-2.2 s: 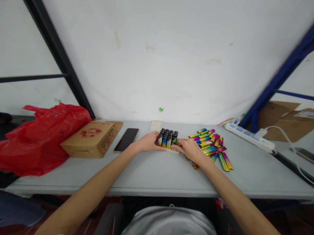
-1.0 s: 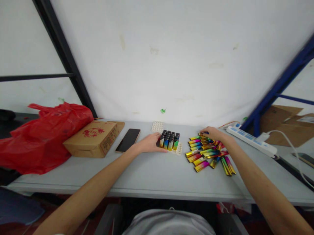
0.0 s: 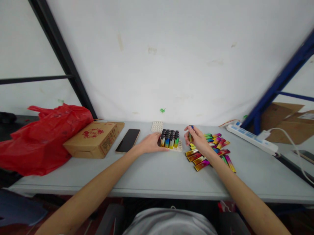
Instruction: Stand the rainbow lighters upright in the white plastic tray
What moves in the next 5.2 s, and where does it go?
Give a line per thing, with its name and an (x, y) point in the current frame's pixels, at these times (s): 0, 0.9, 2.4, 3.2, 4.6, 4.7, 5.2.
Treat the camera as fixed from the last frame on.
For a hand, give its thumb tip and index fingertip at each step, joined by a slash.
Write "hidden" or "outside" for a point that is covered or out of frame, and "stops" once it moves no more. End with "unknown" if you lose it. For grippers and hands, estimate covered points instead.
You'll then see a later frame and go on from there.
blue-gold rainbow lighter: (191, 134) (187, 139) (177, 144) (175, 145) stops
magenta-gold rainbow lighter: hidden hidden hidden (217, 135) (207, 129) (201, 130) (190, 138)
right hand: (188, 127)/(186, 132) (179, 136)/(185, 145) (178, 142)/(183, 149) (213, 134)/(218, 136) (203, 127)/(204, 130) (196, 127)/(198, 131) (182, 134)/(190, 144)

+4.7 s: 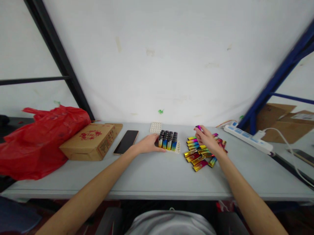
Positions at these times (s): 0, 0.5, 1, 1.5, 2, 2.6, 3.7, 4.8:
magenta-gold rainbow lighter: (199, 131) (188, 139) (188, 138) (187, 140) (184, 137) (180, 140) stops
green-gold rainbow lighter: hidden hidden hidden hidden hidden hidden (205, 137) (191, 133)
right hand: (194, 128)/(196, 132) (181, 135)/(188, 145) (182, 136)/(188, 145) (181, 138)/(188, 146) (181, 136)/(182, 142) (180, 139)/(183, 144) (204, 137)/(200, 133) (192, 128)/(188, 134)

